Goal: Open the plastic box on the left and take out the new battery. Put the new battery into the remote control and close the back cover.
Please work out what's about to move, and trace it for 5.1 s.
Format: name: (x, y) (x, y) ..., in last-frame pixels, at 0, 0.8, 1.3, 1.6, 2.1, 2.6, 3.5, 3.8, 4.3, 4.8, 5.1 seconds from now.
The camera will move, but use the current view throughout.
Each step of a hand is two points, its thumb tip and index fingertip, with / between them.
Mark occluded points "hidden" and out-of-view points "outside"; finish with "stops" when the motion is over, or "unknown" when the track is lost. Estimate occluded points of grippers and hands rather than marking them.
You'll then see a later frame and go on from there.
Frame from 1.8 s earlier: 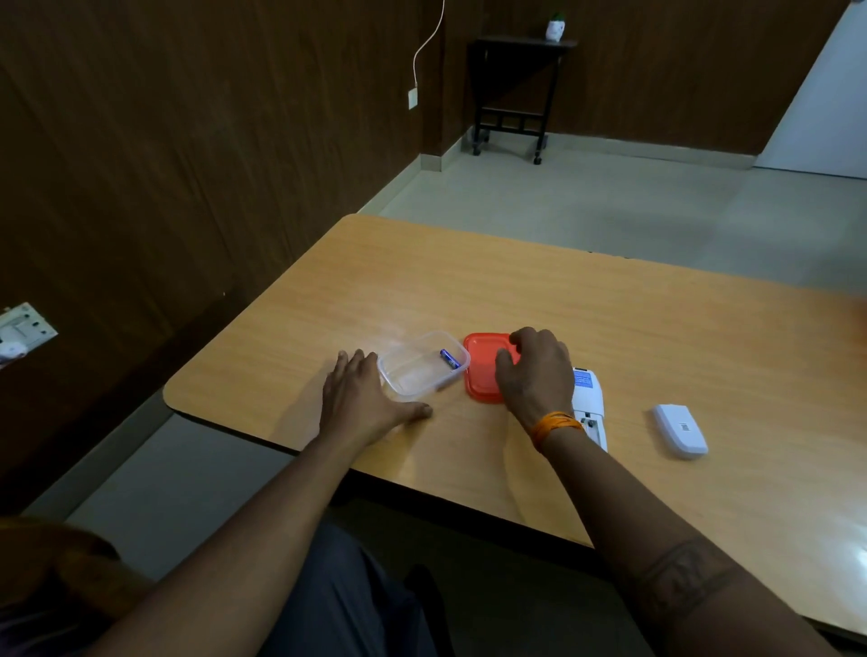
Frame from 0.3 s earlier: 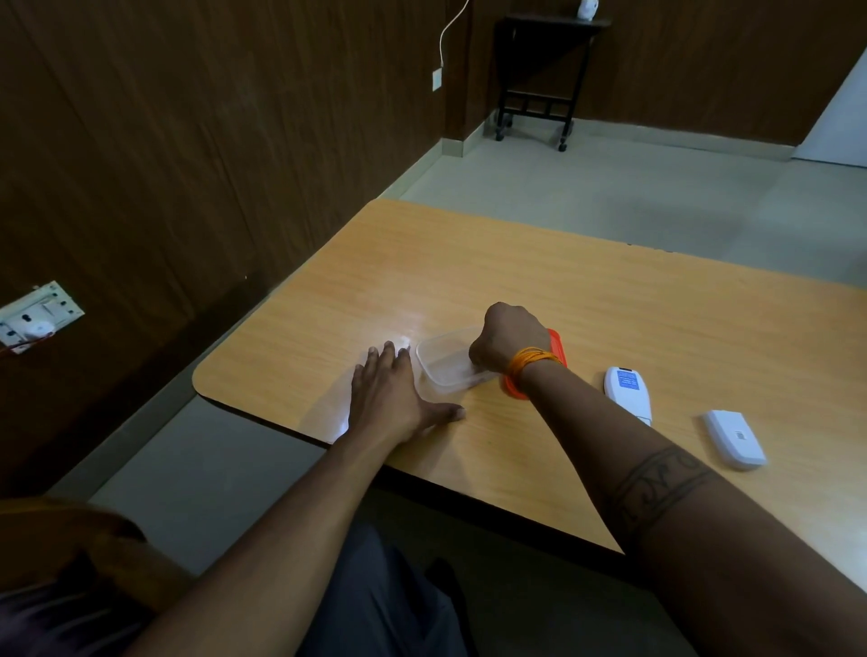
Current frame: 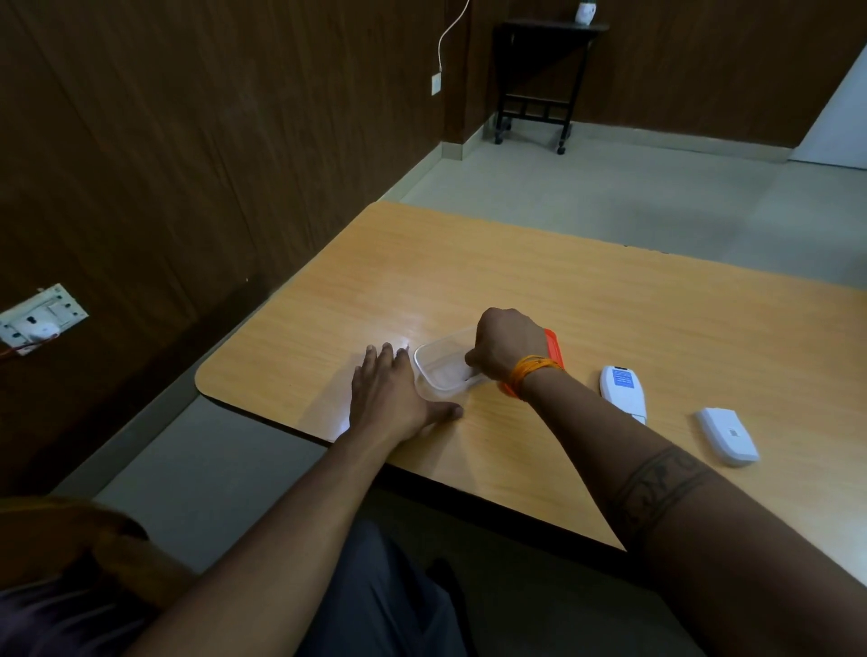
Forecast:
white remote control: (625, 400) (625, 400) (631, 420) (631, 418) (635, 417) (640, 419) (617, 422) stops
small blue battery: hidden (668, 423) (648, 437) (636, 438) (626, 441) hidden hidden hidden (627, 437) stops
left hand: (464, 405)/(399, 341) (630, 484)/(595, 418) (656, 473)/(615, 407) (651, 465)/(607, 403) (643, 458)/(605, 407) (631, 458)/(605, 410) (489, 465)/(471, 421) (487, 455)/(475, 412) (484, 453)/(477, 403) (483, 452)/(477, 403) (481, 451)/(476, 410)
right hand: (478, 354)/(485, 348) (665, 423)/(664, 413) (658, 432)/(657, 422) (641, 422)/(648, 420) (626, 423)/(629, 420) (628, 426)/(625, 418) (501, 365)/(479, 360) (478, 363)/(472, 374) (467, 372)/(464, 365) (457, 368)/(455, 359) (466, 369)/(461, 365)

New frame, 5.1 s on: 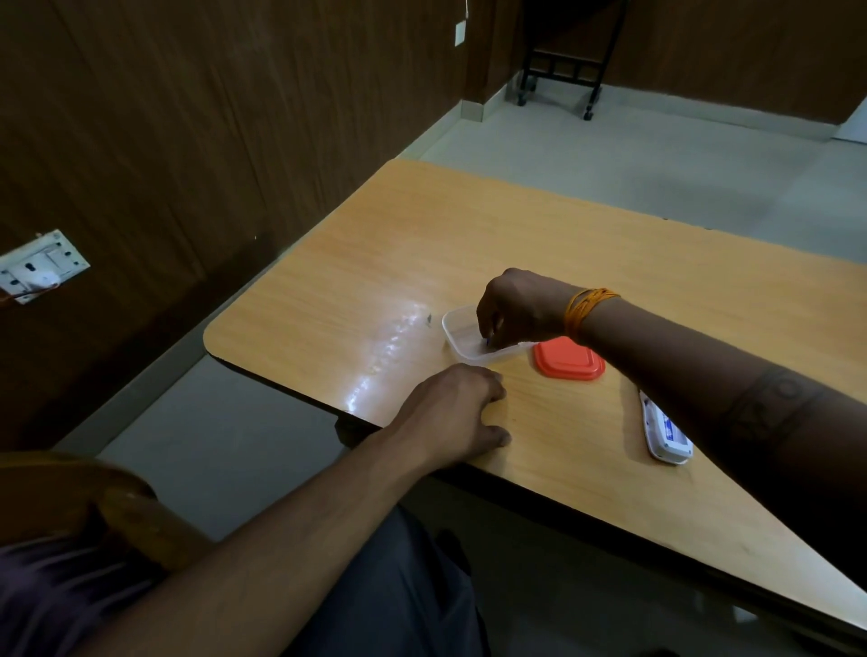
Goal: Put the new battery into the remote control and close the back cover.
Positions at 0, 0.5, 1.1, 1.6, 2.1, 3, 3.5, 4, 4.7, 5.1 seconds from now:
white remote control: (664, 421) (664, 421) (722, 421) (704, 409) (693, 408) (692, 411) (678, 406) (679, 405) (674, 401) (724, 405)
white battery cover: (776, 425) (776, 425) (776, 425) (776, 425) (776, 425) (773, 426) (693, 430) (663, 427) (660, 421) hidden
small blue battery: hidden (523, 319) (736, 413) (678, 425) (673, 425) (678, 424) hidden hidden hidden hidden
left hand: (509, 431)/(502, 387) (528, 437)/(516, 396) (694, 465)/(659, 389) (688, 451)/(651, 376) (692, 454)/(645, 383) (660, 465)/(655, 373) (620, 406)/(658, 366) (616, 396)/(653, 370) (619, 404)/(653, 371) (666, 441)/(672, 376)
right hand: (492, 342)/(488, 338) (529, 324)/(525, 320) (737, 418)/(751, 403) (688, 427)/(693, 429) (683, 434)/(673, 420) (767, 435)/(798, 429) (681, 434)/(705, 410) (649, 437)/(672, 415) (646, 425)/(677, 415) (764, 421)/(739, 418)

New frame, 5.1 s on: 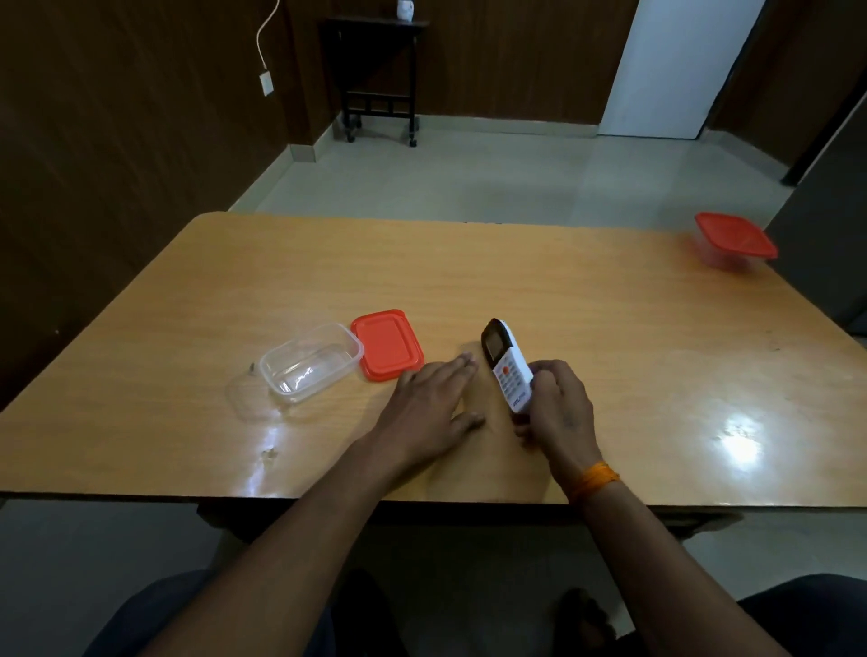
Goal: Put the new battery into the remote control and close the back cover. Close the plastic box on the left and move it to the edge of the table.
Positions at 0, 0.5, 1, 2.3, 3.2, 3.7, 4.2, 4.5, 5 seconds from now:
clear plastic box: (312, 363) (312, 363) (312, 363) (312, 363) (290, 374) (299, 371) (307, 360) (298, 355) (320, 354)
red plastic lid: (387, 344) (387, 344) (387, 344) (377, 321) (317, 356) (319, 354) (325, 343) (315, 345) (332, 345)
left hand: (481, 411)/(475, 354) (488, 415)/(478, 370) (461, 405)/(445, 363) (317, 304)/(337, 324) (266, 342)/(273, 342) (270, 352)/(269, 358) (276, 356)/(278, 366) (293, 320)/(300, 340) (283, 291)/(314, 345)
right hand: (538, 369)/(526, 373) (520, 385)/(552, 381) (506, 370)/(533, 359) (416, 344)/(414, 336) (355, 341)/(348, 335) (349, 324)/(351, 322) (345, 323)/(353, 338) (333, 313)/(338, 356) (360, 292)/(345, 350)

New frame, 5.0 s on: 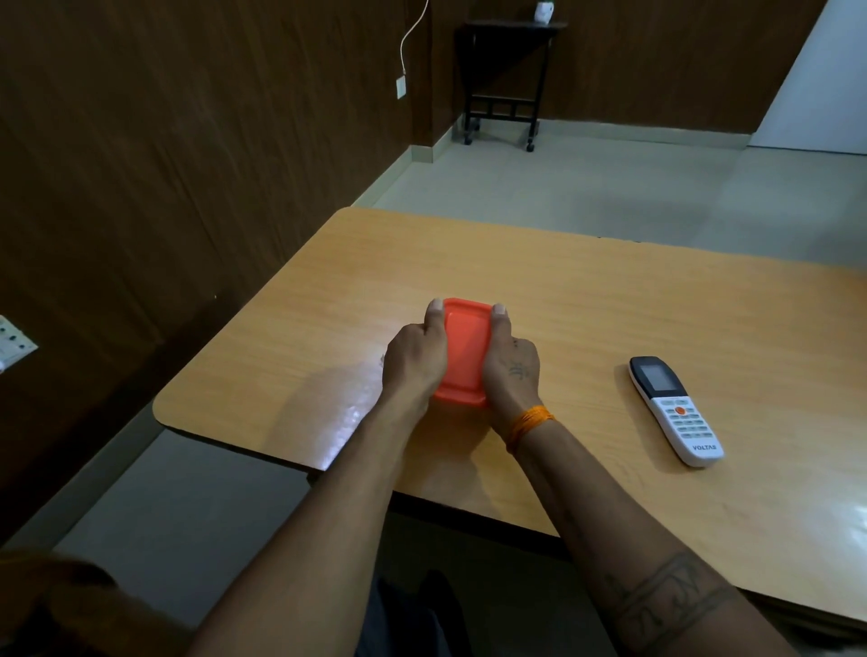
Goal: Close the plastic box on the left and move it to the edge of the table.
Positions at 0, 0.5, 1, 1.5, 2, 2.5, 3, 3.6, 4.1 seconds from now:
clear plastic box: (463, 362) (434, 386) (353, 376) (229, 365) (215, 372) stops
red plastic lid: (463, 351) (434, 375) (357, 364) (231, 354) (213, 360) stops
white remote control: (676, 409) (676, 409) (676, 409) (676, 409) (676, 409) (676, 409) (685, 414) (632, 375) (575, 329)
left hand: (431, 293)/(448, 349) (411, 297)/(421, 351) (320, 381)/(317, 377) (178, 370)/(185, 361) (149, 351)/(146, 351) (340, 343)/(349, 345) (636, 386)/(641, 399) (630, 397)/(624, 373) (555, 346)/(562, 326)
right hand: (502, 303)/(477, 359) (462, 315)/(462, 380) (379, 325)/(390, 347) (254, 360)/(250, 374) (263, 363)/(261, 374) (425, 348)/(415, 360) (724, 410)/(711, 414) (666, 382)/(660, 378) (597, 337)/(593, 339)

